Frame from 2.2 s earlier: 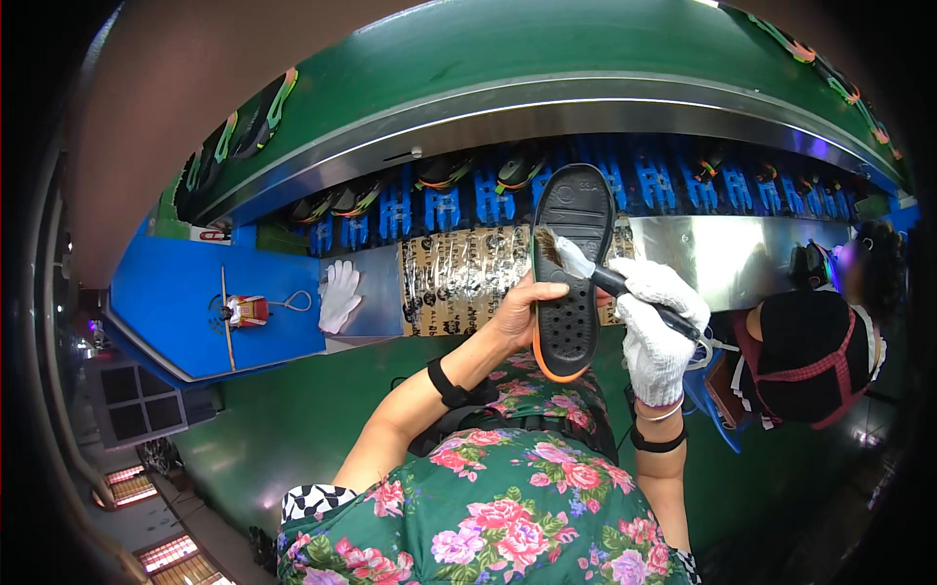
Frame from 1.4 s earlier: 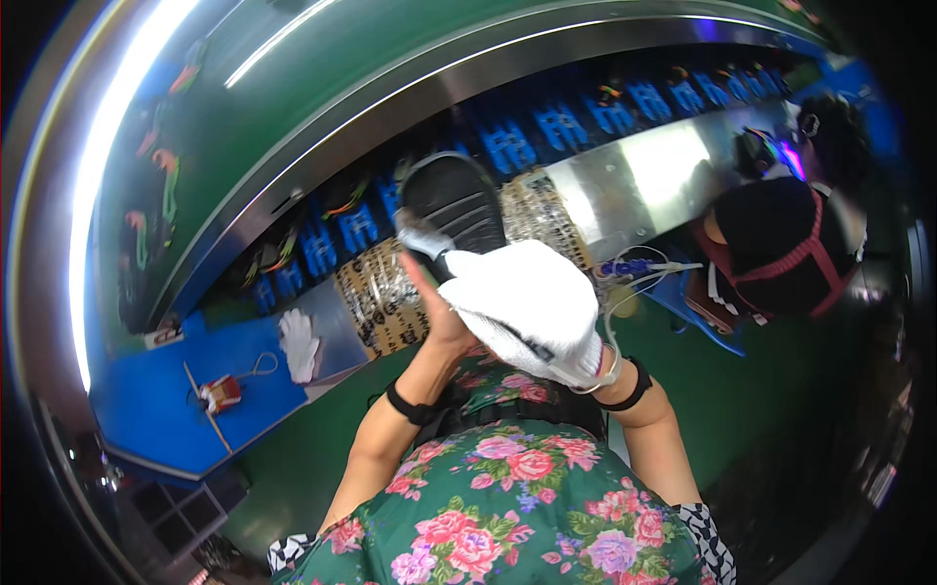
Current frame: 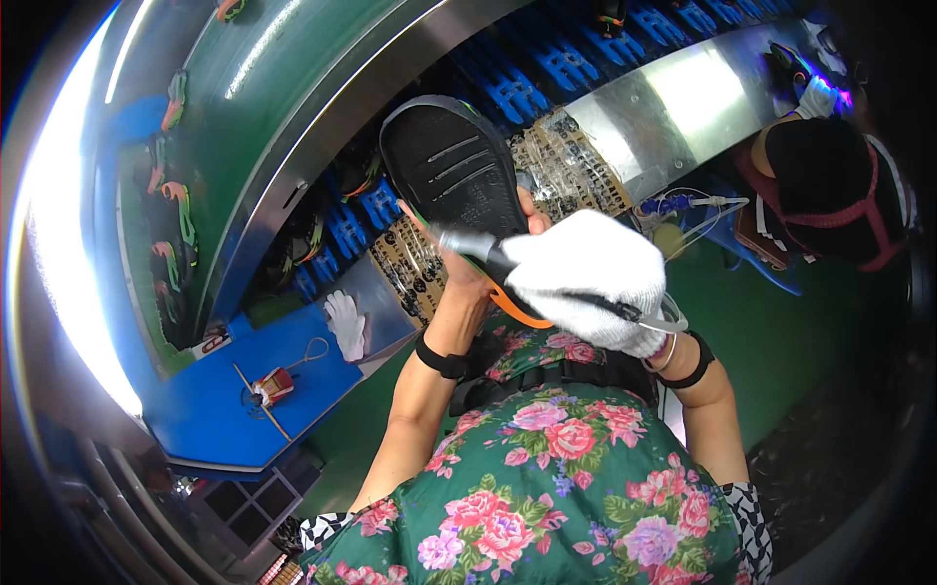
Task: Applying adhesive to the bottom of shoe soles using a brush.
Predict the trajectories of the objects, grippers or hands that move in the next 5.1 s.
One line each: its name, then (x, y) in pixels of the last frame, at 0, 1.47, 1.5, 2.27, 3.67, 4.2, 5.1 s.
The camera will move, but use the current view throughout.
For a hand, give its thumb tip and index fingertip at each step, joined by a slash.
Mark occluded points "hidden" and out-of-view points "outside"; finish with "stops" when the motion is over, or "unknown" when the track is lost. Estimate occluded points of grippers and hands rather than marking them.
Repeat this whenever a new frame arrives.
black-handled glue brush: (520, 268) (531, 282) (531, 276) (544, 278) (589, 282) (598, 294) (565, 312)
black sole with orange-green trim: (466, 202) (416, 191) (416, 191) (415, 176) (462, 175) stops
left hand: (388, 216)/(519, 201) (391, 201)/(452, 175) (392, 201)/(451, 175) (384, 187)/(454, 159) (414, 187)/(499, 154) (368, 216)/(516, 166) (433, 187)/(505, 172)
right hand: (535, 283)/(521, 263) (541, 295)/(536, 280) (542, 295)/(536, 278) (554, 293)/(552, 279) (596, 300)/(596, 281) (601, 304)/(601, 286) (566, 346)/(564, 333)

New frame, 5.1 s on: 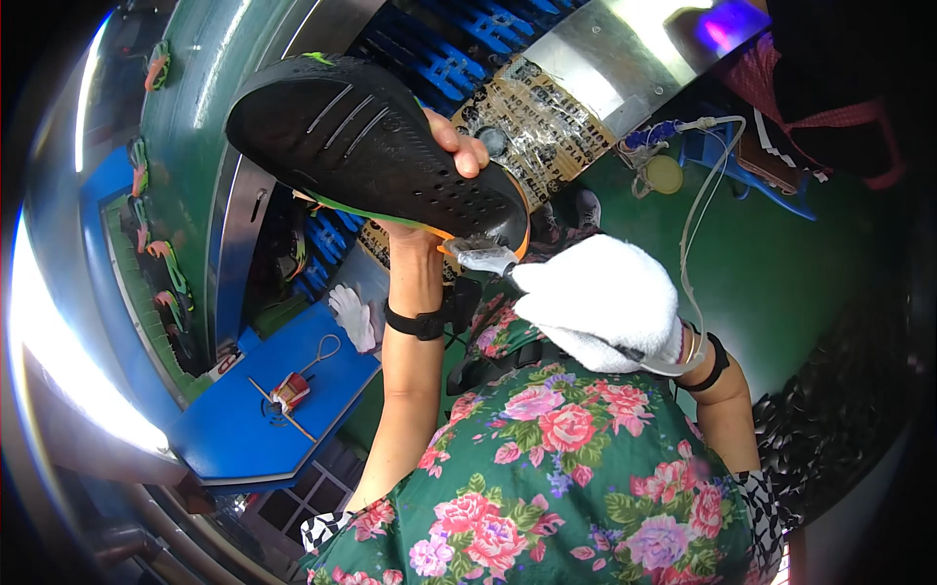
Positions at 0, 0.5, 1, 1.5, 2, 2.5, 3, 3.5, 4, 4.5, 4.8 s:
black-handled glue brush: (527, 278) (525, 282) (531, 280) (574, 273) (561, 255) (548, 293) (571, 171) (573, 185) (519, 178) (513, 167) (513, 181)
black sole with orange-green trim: (384, 154) (398, 146) (405, 140) (432, 134) (495, 141) (526, 165) (506, 167) (522, 159) (492, 160) (483, 157) (457, 154)
left hand: (350, 174)/(428, 136) (308, 208)/(437, 126) (313, 201)/(445, 116) (324, 169)/(476, 114) (366, 117)/(526, 100) (475, 99)/(558, 143) (483, 142)/(544, 139) (448, 164)/(510, 140) (438, 167)/(543, 131) (443, 171)/(525, 133) (410, 173)/(497, 112)
right hand: (539, 316)/(524, 305) (539, 316)/(522, 307) (551, 317)/(537, 311) (580, 284)/(572, 268) (564, 280)/(554, 266) (562, 311)/(544, 305) (582, 184)/(572, 162) (575, 198)/(566, 182) (547, 218)/(522, 191) (529, 230)/(498, 192) (534, 228)/(504, 202)

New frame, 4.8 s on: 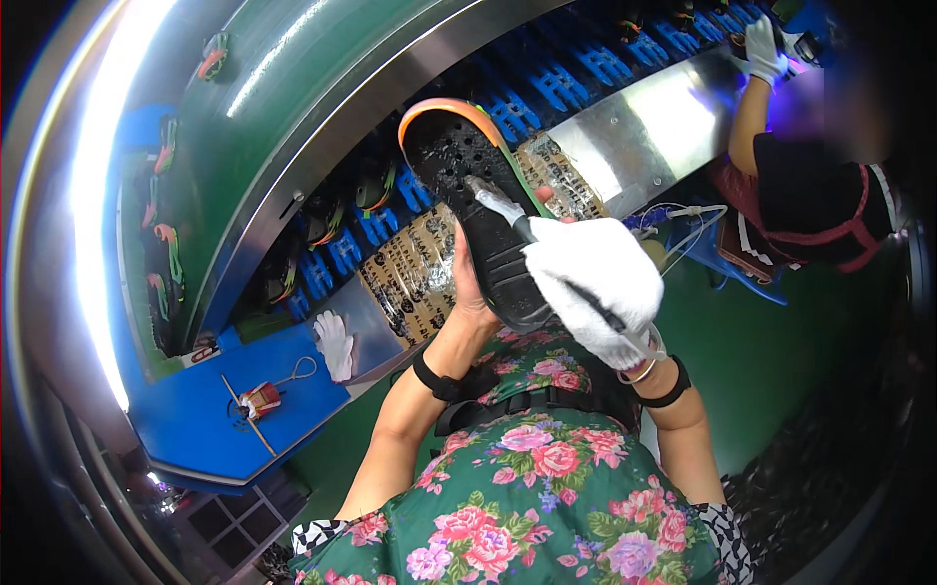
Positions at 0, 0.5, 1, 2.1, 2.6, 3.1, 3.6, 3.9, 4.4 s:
black-handled glue brush: (539, 241) (519, 300) (516, 317) (525, 323) (580, 163) (602, 280) (582, 263) (567, 263) (537, 260)
black sole with orange-green trim: (486, 212) (453, 187) (445, 188) (526, 199) (521, 221) (408, 222) (330, 269) (288, 275) (190, 198)
left hand: (445, 219)/(524, 184) (410, 200)/(505, 164) (397, 196)/(485, 150) (452, 194)/(516, 193) (478, 217)/(545, 219) (367, 235)/(430, 218) (338, 290)/(340, 224) (260, 310)/(298, 239) (197, 274)/(212, 249)
right hand: (546, 283)/(531, 255) (527, 314)/(514, 295) (527, 343)/(514, 335) (540, 349)/(518, 336) (578, 194)/(565, 172) (622, 291)/(625, 275) (594, 264)/(586, 247) (577, 263)/(568, 246) (545, 261)/(535, 245)

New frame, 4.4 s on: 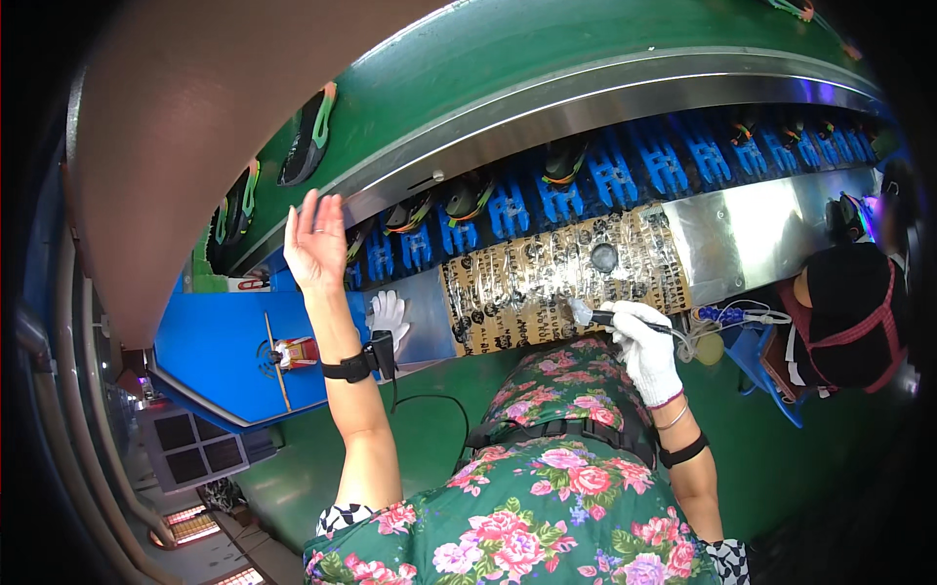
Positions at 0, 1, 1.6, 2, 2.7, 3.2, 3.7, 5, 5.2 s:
black-handled glue brush: (615, 319) (622, 321) (629, 321) (674, 330) (687, 322) (719, 316) (683, 307) (675, 305) (657, 338)
black sole with orange-green trim: (307, 136) (295, 164) (310, 124) stops
black sole with orange-green trim: hidden hidden hidden outside outside (528, 246) (617, 284) (596, 278) (600, 264)
left hand: (289, 209)/(311, 192) (313, 90)/(313, 80) (462, 35)/(449, 3) outside outside (541, 254)/(559, 250) (546, 257)/(627, 246) (533, 262)/(633, 279) (598, 260)/(649, 295)
right hand: (621, 322)/(617, 306) (624, 321)/(622, 308) (631, 321)/(630, 309) (678, 330)/(679, 321) (688, 322)/(688, 310) (724, 325)/(722, 307) (677, 321)/(687, 305) (675, 338)/(681, 313) (656, 364)/(658, 339)

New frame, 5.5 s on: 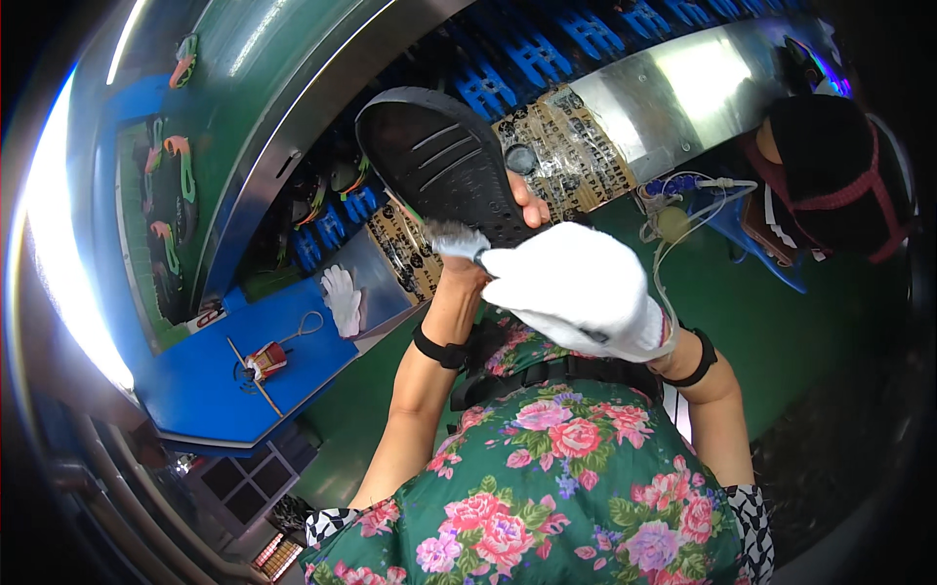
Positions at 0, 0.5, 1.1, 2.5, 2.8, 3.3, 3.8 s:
black-handled glue brush: (509, 271) (523, 261) (547, 250) (569, 261) (566, 281) (564, 282) (571, 278)
black sole with orange-green trim: (447, 183) (427, 180) (419, 175) (440, 160) (449, 157) (457, 153) (462, 156)
left hand: (382, 210)/(514, 195) (387, 205)/(481, 174) (355, 202)/(464, 158) (359, 187)/(489, 151) (362, 179)/(496, 147) (367, 177)/(496, 121) (380, 179)/(506, 141)
right hand: (524, 302)/(499, 282) (535, 283)/(525, 272) (547, 265)/(544, 245) (575, 268)/(571, 249) (569, 295)/(570, 281) (569, 303)/(570, 290) (580, 300)/(587, 293)

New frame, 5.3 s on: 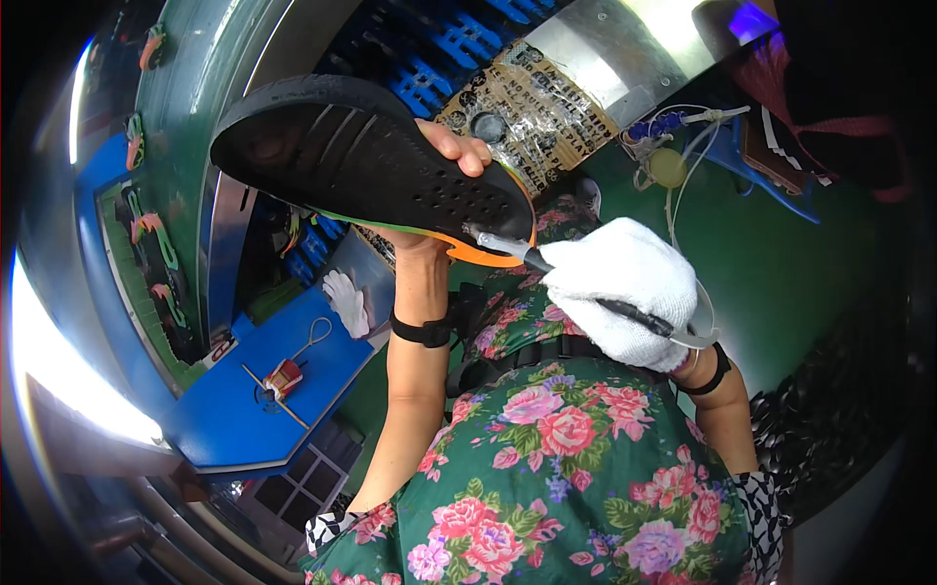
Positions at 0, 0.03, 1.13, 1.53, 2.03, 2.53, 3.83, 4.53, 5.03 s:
black-handled glue brush: (559, 272) (560, 274) (561, 281) (564, 287) (551, 262) (540, 305) (518, 195) (476, 195) (492, 180)
black sole with orange-green trim: (381, 168) (381, 167) (400, 149) (407, 141) (474, 137) (516, 157) (469, 146) (484, 134) (416, 136)
left hand: (316, 199)/(427, 146) (317, 199)/(428, 146) (346, 176)/(460, 144) (337, 167)/(457, 133) (345, 124)/(509, 100) (434, 101)/(542, 125) (418, 173)/(512, 123) (443, 160)/(500, 125) (372, 154)/(462, 81)
right hand: (571, 292)/(568, 282) (571, 294)/(569, 285) (569, 294)/(566, 283) (572, 305)/(567, 285) (560, 300)/(539, 289) (561, 323)/(528, 312) (537, 220)/(521, 212) (513, 228)/(478, 215) (517, 210)/(504, 200)

